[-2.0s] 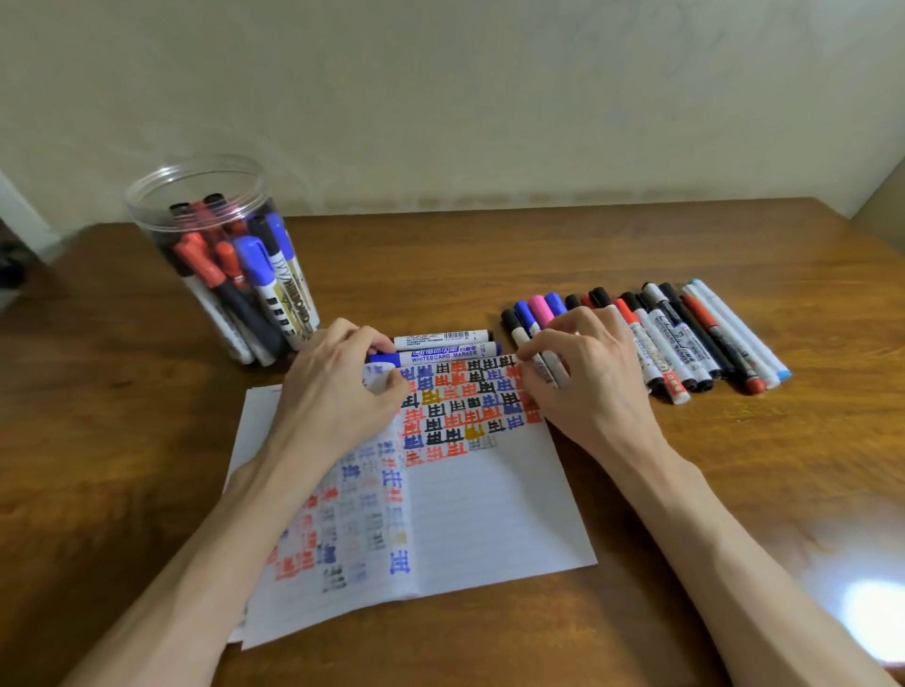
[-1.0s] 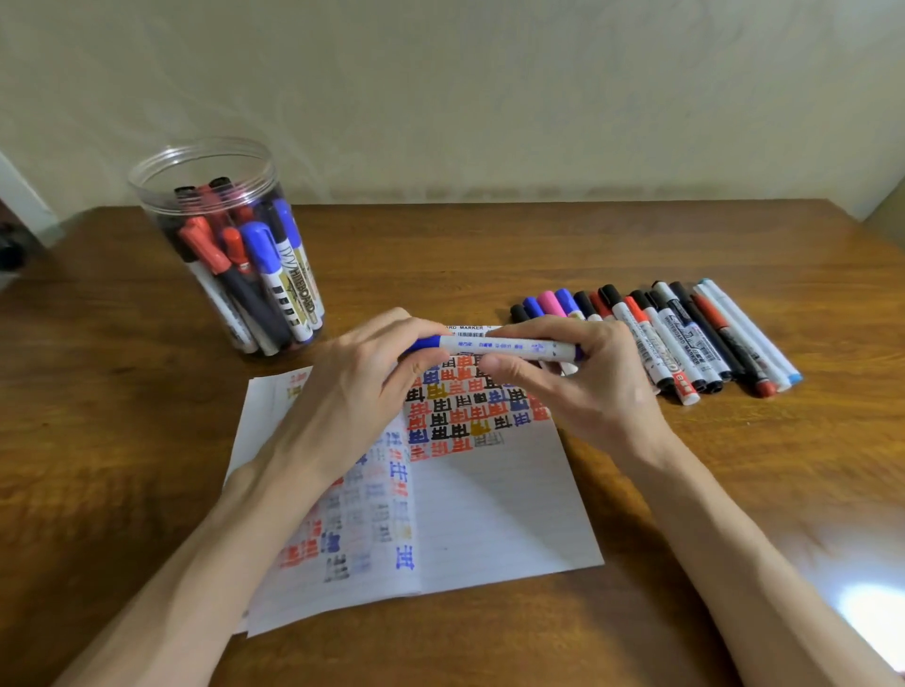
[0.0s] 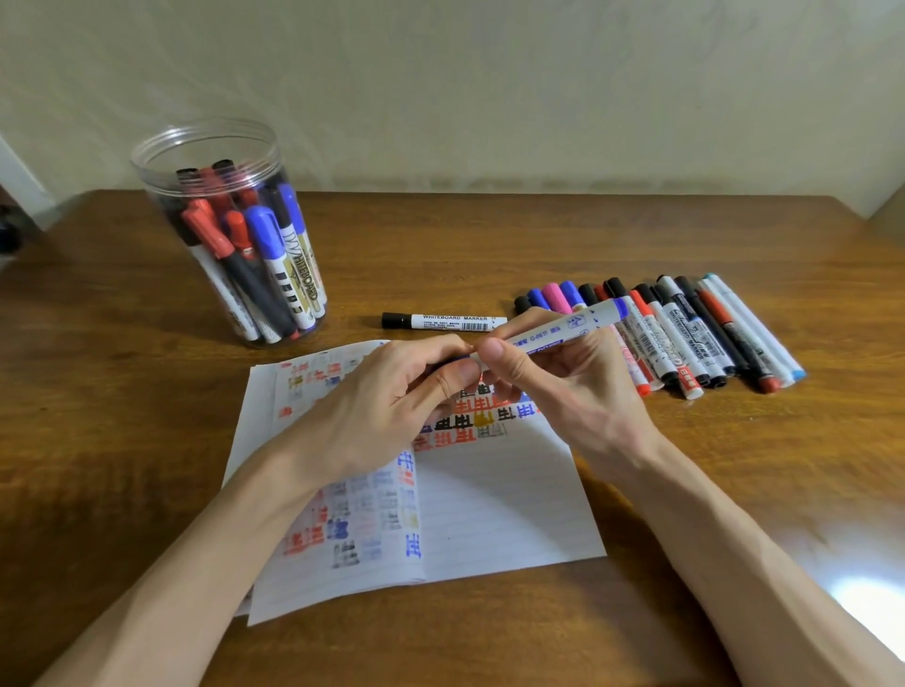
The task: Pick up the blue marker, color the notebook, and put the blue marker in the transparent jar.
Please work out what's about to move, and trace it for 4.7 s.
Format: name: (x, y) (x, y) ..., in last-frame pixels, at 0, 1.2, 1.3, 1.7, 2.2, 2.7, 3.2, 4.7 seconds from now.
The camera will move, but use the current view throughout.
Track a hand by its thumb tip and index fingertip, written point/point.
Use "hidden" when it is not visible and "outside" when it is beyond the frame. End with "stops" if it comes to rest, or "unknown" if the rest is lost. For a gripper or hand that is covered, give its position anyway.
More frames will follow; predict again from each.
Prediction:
blue whiteboard marker: (544, 336) (542, 321) (539, 311) (459, 348) (454, 332) (458, 361) (399, 308) (504, 305)
blue marker cap: hidden hidden (453, 354) (479, 334) (511, 310) (517, 340) (485, 327) (437, 352)
left hand: (479, 367)/(490, 386) (481, 351)/(479, 395) (484, 356)/(483, 377) (475, 348)/(469, 292) (455, 350)/(436, 345) (452, 366)/(470, 407) (440, 328)/(427, 334) (455, 368)/(445, 350)
right hand: (492, 352)/(483, 354) (503, 323)/(493, 355) (501, 314)/(491, 355) (477, 339)/(478, 384) (475, 299)/(508, 349) (477, 320)/(516, 382) (485, 316)/(488, 341) (521, 277)/(497, 295)

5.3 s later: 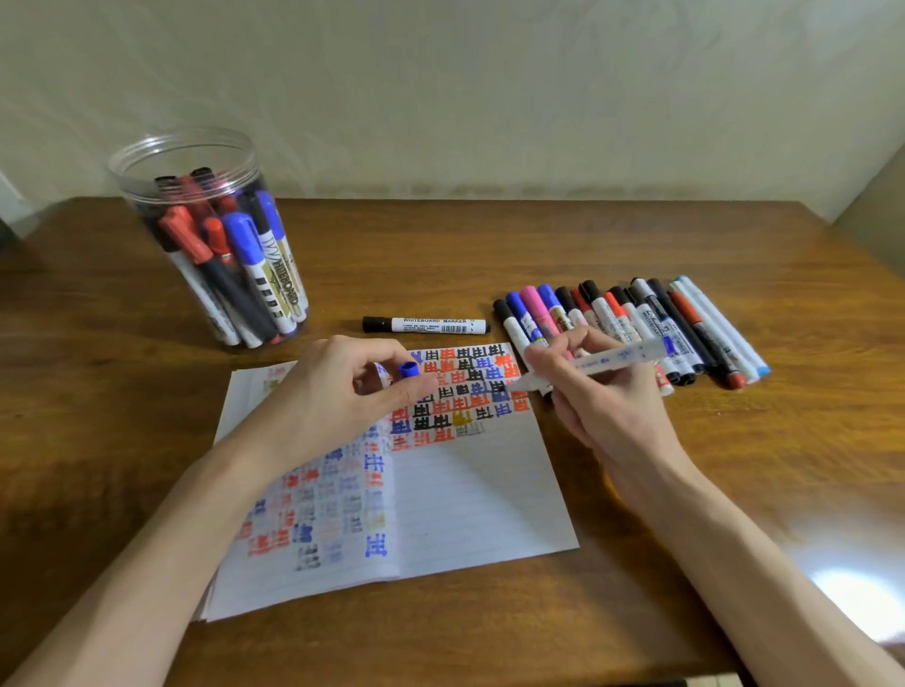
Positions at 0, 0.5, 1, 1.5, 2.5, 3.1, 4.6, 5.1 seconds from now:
blue whiteboard marker: (594, 364) (566, 380) (564, 380) (564, 378) (563, 380) (567, 376) (510, 375) (471, 341)
blue marker cap: (407, 370) (410, 361) (407, 365) (406, 368) (399, 348) (406, 340) (431, 376) (405, 345)
left hand: (439, 380)/(427, 384) (437, 373)/(427, 363) (434, 376)/(425, 360) (434, 376)/(425, 359) (416, 347)/(423, 351) (407, 349)/(426, 327) (432, 388)/(448, 355) (411, 356)/(413, 337)
right hand: (535, 349)/(548, 371) (507, 388)/(520, 401) (515, 389)/(519, 401) (515, 388)/(517, 403) (514, 384)/(521, 404) (513, 384)/(519, 397) (506, 367)/(485, 361) (472, 354)/(464, 334)

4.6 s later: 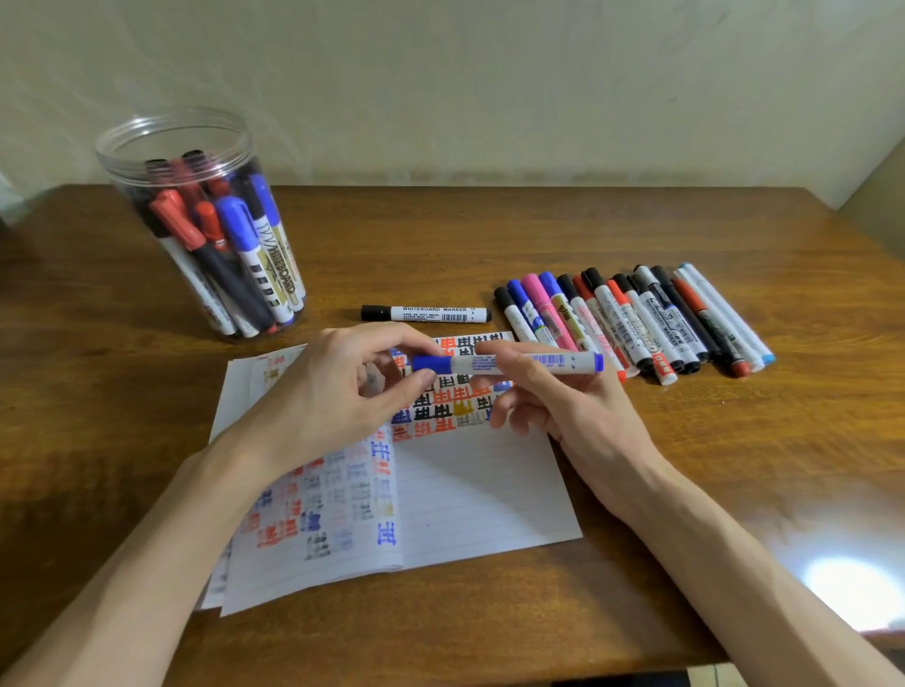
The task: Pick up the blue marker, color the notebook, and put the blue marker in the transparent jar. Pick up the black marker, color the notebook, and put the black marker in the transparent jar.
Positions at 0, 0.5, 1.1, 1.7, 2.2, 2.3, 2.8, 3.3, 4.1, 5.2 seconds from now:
blue whiteboard marker: (512, 364) (472, 329) (454, 328) (316, 143) (129, 95) (120, 95) (145, 133) (161, 161) hidden hidden
blue marker cap: (431, 365) (404, 333) (390, 321) (233, 61) outside outside (85, 46) (118, 99) hidden (184, 194)
black whiteboard marker: (424, 314) (424, 314) (424, 314) (424, 314) (424, 314) (424, 314) (424, 314) (424, 314) (430, 295) (525, 307)
black marker cap: (375, 313) (375, 313) (375, 313) (375, 313) (375, 313) (375, 313) (375, 313) (378, 315) (375, 280) (455, 350)
left hand: (433, 377)/(449, 344) (411, 345)/(413, 326) (386, 320)/(402, 313) (243, 71)/(266, 56) outside outside (116, 62)/(82, 40) (198, 130)/(128, 110) (356, 258)/(354, 214) (458, 351)/(451, 389)
right hand: (508, 356)/(487, 350) (474, 343)/(465, 322) (449, 334)/(451, 331) (394, 293)/(420, 212) (385, 288)/(405, 233) (383, 292)/(401, 239) (409, 293)/(416, 257) (439, 310)/(443, 295) (440, 299)/(438, 292) (481, 313)/(484, 359)

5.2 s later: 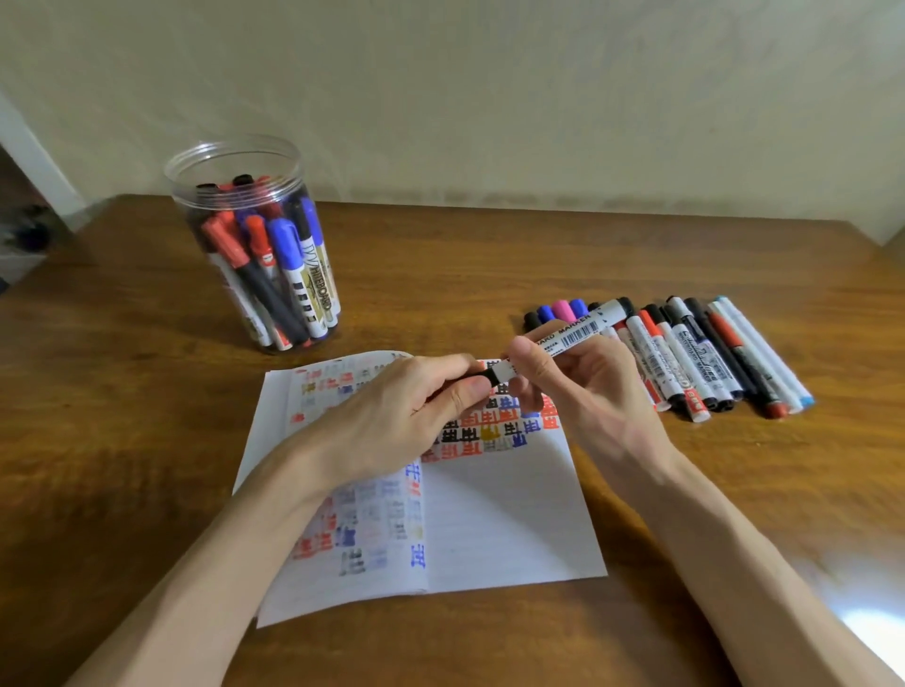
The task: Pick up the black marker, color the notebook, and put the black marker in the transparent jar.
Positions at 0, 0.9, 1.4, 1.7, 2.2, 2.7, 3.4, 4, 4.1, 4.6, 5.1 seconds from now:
black whiteboard marker: (560, 340) (559, 340) (557, 335) (542, 332) (474, 350) (479, 380) (482, 338) (454, 333) (450, 330) (550, 327) (642, 383)
black marker cap: (486, 377) (483, 368) (508, 392) (521, 405) (528, 350) (538, 348) (554, 346) (476, 343) (471, 334) (477, 369) (449, 380)
left hand: (491, 379)/(482, 415) (495, 374)/(462, 405) (499, 363)/(474, 412) (479, 337)/(471, 286) (466, 353)/(458, 346) (498, 386)/(478, 378) (491, 350)/(484, 372) (493, 361)/(485, 332) (484, 353)/(482, 332) (488, 380)/(485, 367) (464, 392)/(460, 382)
right hand: (516, 342)/(516, 388) (516, 337)/(511, 380) (521, 331)/(511, 372) (523, 334)/(519, 368) (531, 320)/(525, 371) (508, 342)/(520, 404) (559, 314)/(568, 376) (501, 333)/(474, 350) (496, 333)/(472, 334) (571, 292)/(548, 299) (582, 365)/(585, 385)

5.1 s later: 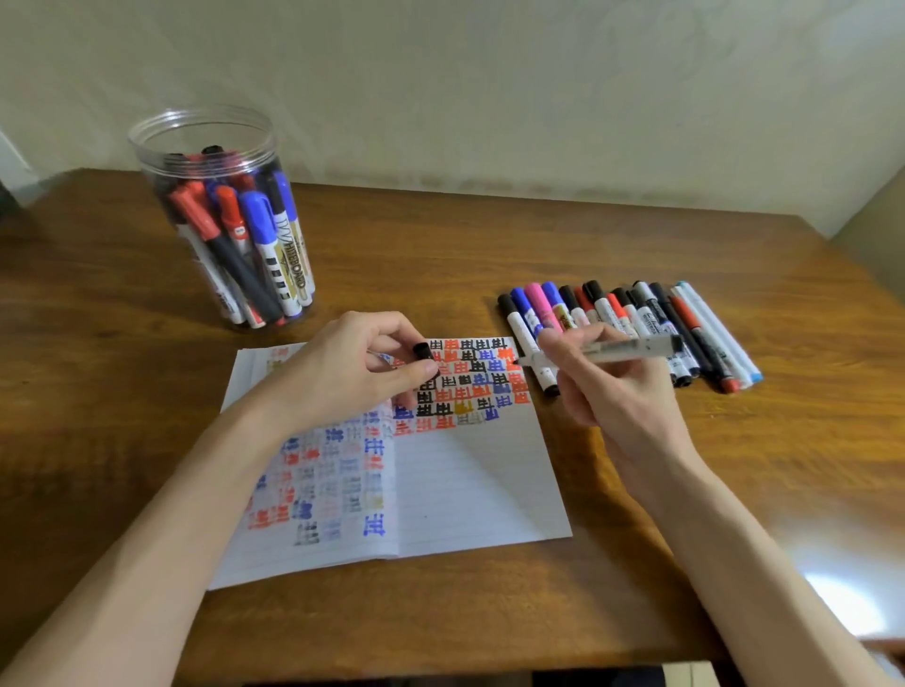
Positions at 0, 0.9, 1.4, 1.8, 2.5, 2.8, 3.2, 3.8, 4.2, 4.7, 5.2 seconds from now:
black whiteboard marker: (605, 351) (587, 365) (576, 362) (585, 360) (575, 364) (584, 358) (576, 363) (581, 362) (585, 358) (592, 355) (564, 356)
black marker cap: (423, 353) (437, 354) (437, 354) (438, 354) (438, 353) (438, 353) (437, 353) (436, 352) (435, 354) (442, 354) (449, 371)
left hand: (438, 366)/(434, 357) (453, 365)/(453, 353) (452, 363)/(452, 353) (450, 363)/(453, 352) (450, 363)/(453, 354) (449, 363)/(452, 354) (448, 360)/(451, 353) (447, 362)/(449, 355) (446, 364)/(449, 357) (455, 373)/(455, 345) (459, 393)/(457, 362)
right hand: (551, 338)/(554, 358) (529, 368)/(533, 379) (525, 376)/(526, 389) (532, 376)/(536, 391) (522, 384)/(523, 394) (534, 380)/(535, 391) (525, 380)/(526, 388) (527, 378)/(530, 392) (536, 374)/(540, 394) (546, 367)/(544, 372) (519, 365)/(520, 356)

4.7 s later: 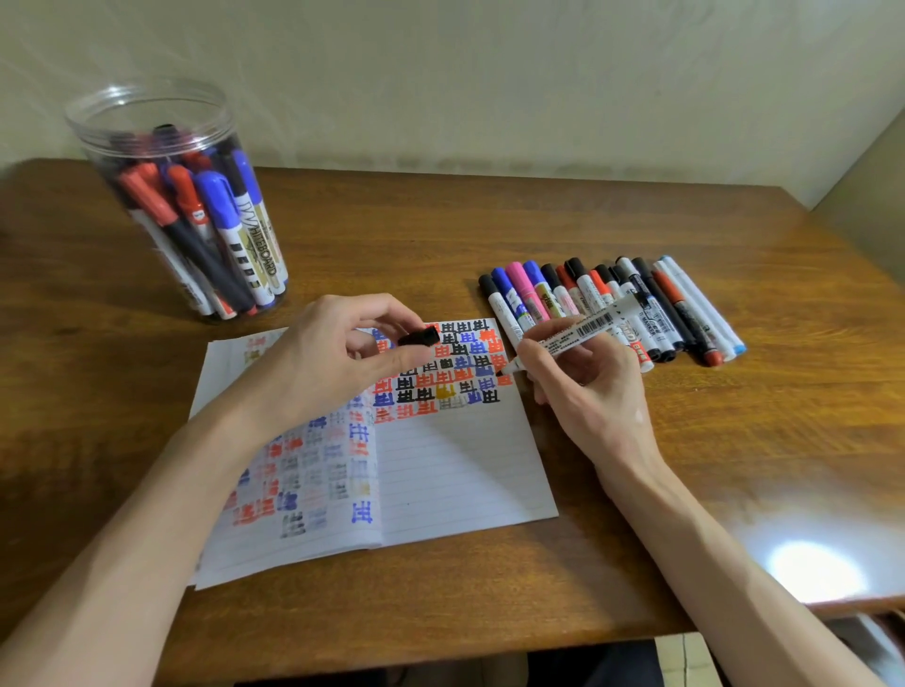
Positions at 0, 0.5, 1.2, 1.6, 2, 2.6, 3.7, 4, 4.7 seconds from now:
black whiteboard marker: (574, 333) (545, 334) (508, 354) (480, 329) (471, 326) (470, 332) outside (70, 50) (119, 65)
black marker cap: (419, 337) (427, 354) (427, 349) (407, 327) (404, 325) (409, 324) outside outside outside
left hand: (432, 356)/(433, 327) (437, 377)/(435, 345) (436, 363)/(441, 336) (419, 339)/(418, 321) (415, 332)/(414, 327) (422, 331)/(415, 328) outside outside (84, 2)/outside
right hand: (527, 347)/(525, 352) (499, 345)/(500, 337) (494, 356)/(482, 341) (483, 334)/(469, 323) (462, 328)/(458, 329) (460, 332)/(458, 334) (300, 206)/(290, 170) (319, 217)/(304, 184) (332, 254)/(318, 231)

